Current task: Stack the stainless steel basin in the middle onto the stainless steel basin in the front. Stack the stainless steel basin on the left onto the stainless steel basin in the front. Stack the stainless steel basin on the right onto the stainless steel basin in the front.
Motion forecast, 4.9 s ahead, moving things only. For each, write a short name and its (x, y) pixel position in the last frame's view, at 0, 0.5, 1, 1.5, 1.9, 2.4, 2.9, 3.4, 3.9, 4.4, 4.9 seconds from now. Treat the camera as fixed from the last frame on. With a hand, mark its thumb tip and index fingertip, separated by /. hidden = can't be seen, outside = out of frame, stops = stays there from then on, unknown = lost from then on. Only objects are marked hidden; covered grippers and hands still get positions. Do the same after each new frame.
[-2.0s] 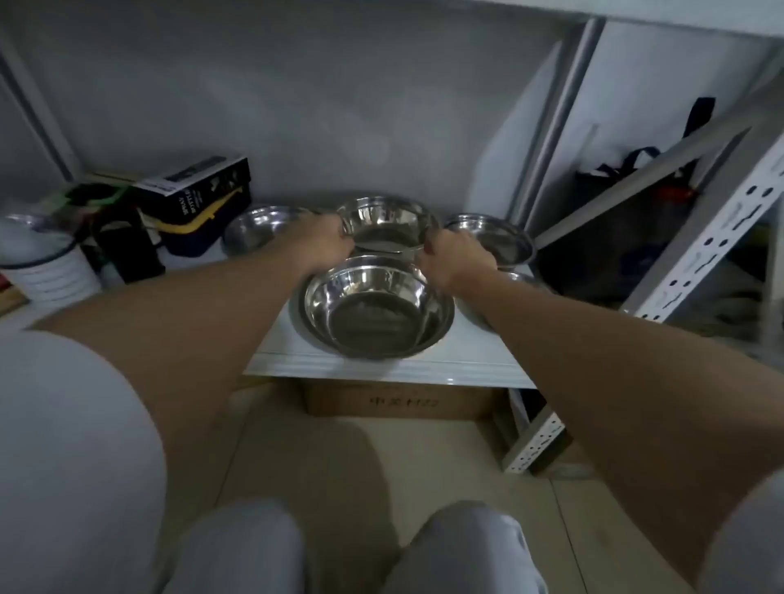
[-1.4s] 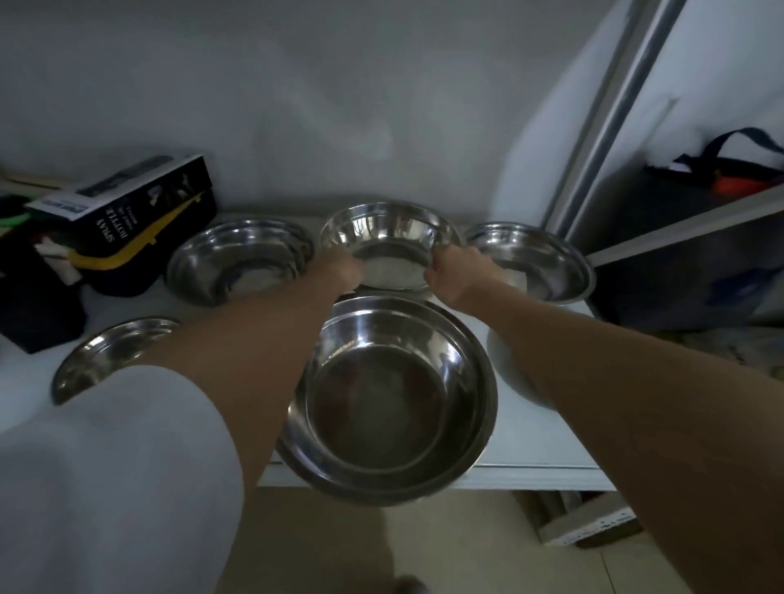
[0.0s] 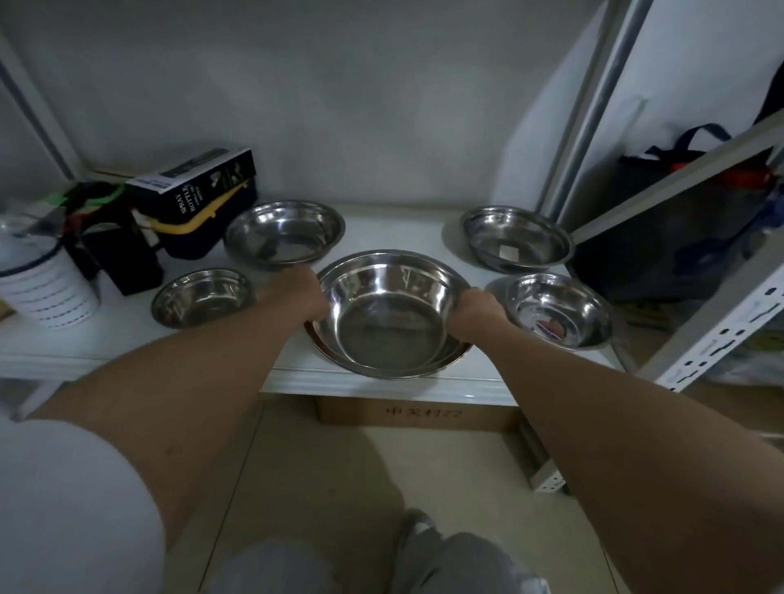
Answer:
shallow steel basin: (284, 234) (284, 234) (288, 225) (377, 216) (392, 216) (392, 209) (392, 209) (392, 209) hidden hidden hidden
shallow steel basin with white label: (517, 239) (517, 239) (517, 239) (517, 239) (517, 239) (515, 240) (502, 202) (394, 198) (390, 229) (392, 227) (408, 211)
left hand: (321, 306)/(308, 304) (288, 238)/(264, 220) (256, 233)/(218, 217) (338, 229)/(327, 228) (351, 218)/(333, 220) (402, 215)/(397, 207) (425, 194)/(424, 203) (338, 196)/(334, 202) (341, 225)/(332, 230) (342, 219)/(335, 219) (342, 194)/(338, 197)
right hand: (454, 320)/(457, 321) (383, 241)/(396, 228) (329, 230)/(338, 218) (422, 223)/(432, 216) (467, 219)/(479, 216) (534, 249)/(569, 240) (539, 217)/(548, 216) (438, 201)/(444, 203) (435, 232)/(441, 233) (433, 225)/(440, 223) (475, 207)/(476, 211)

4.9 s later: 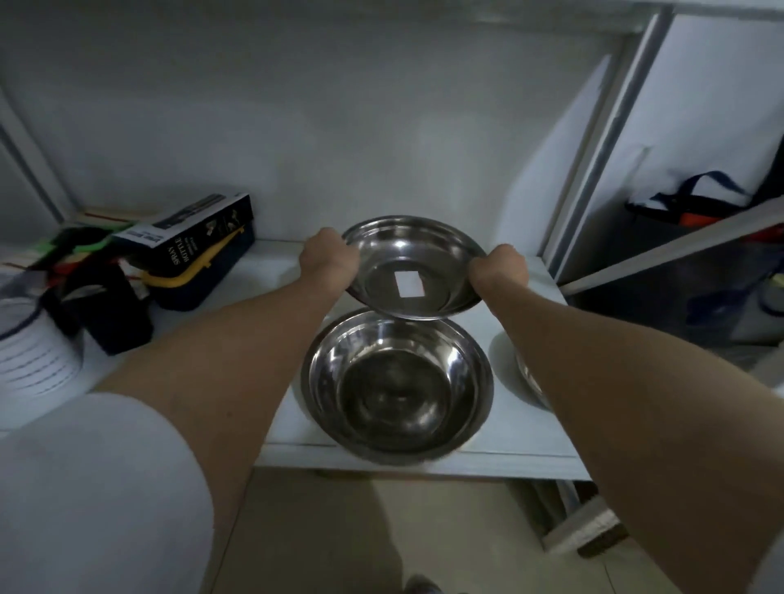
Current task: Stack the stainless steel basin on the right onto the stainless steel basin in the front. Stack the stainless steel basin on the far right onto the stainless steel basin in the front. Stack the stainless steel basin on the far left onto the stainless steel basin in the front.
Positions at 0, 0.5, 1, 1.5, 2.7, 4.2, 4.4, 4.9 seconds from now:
shallow steel basin with white label: (413, 267) (411, 383) (406, 397) (340, 406) stops
small steel basin with red and blue sticker: (532, 374) (532, 374) (532, 374) (532, 374) (397, 322) (393, 377) stops
smallest steel basin: (194, 349) (194, 349) (194, 349) (194, 349) (194, 349) (193, 363) (197, 358) (320, 313)
left hand: (344, 250)/(339, 252) (329, 342)/(322, 351) (323, 350)/(322, 348) (373, 340)/(375, 340) (343, 317)/(343, 317) (143, 370)/(137, 368) (152, 367)/(148, 366) (274, 315)/(277, 317)
right hand: (483, 264)/(483, 267) (476, 353)/(478, 353) (475, 368)/(478, 359) (491, 356)/(496, 355) (447, 318)/(453, 317) (229, 344)/(238, 339) (228, 339)/(237, 337) (357, 300)/(364, 297)

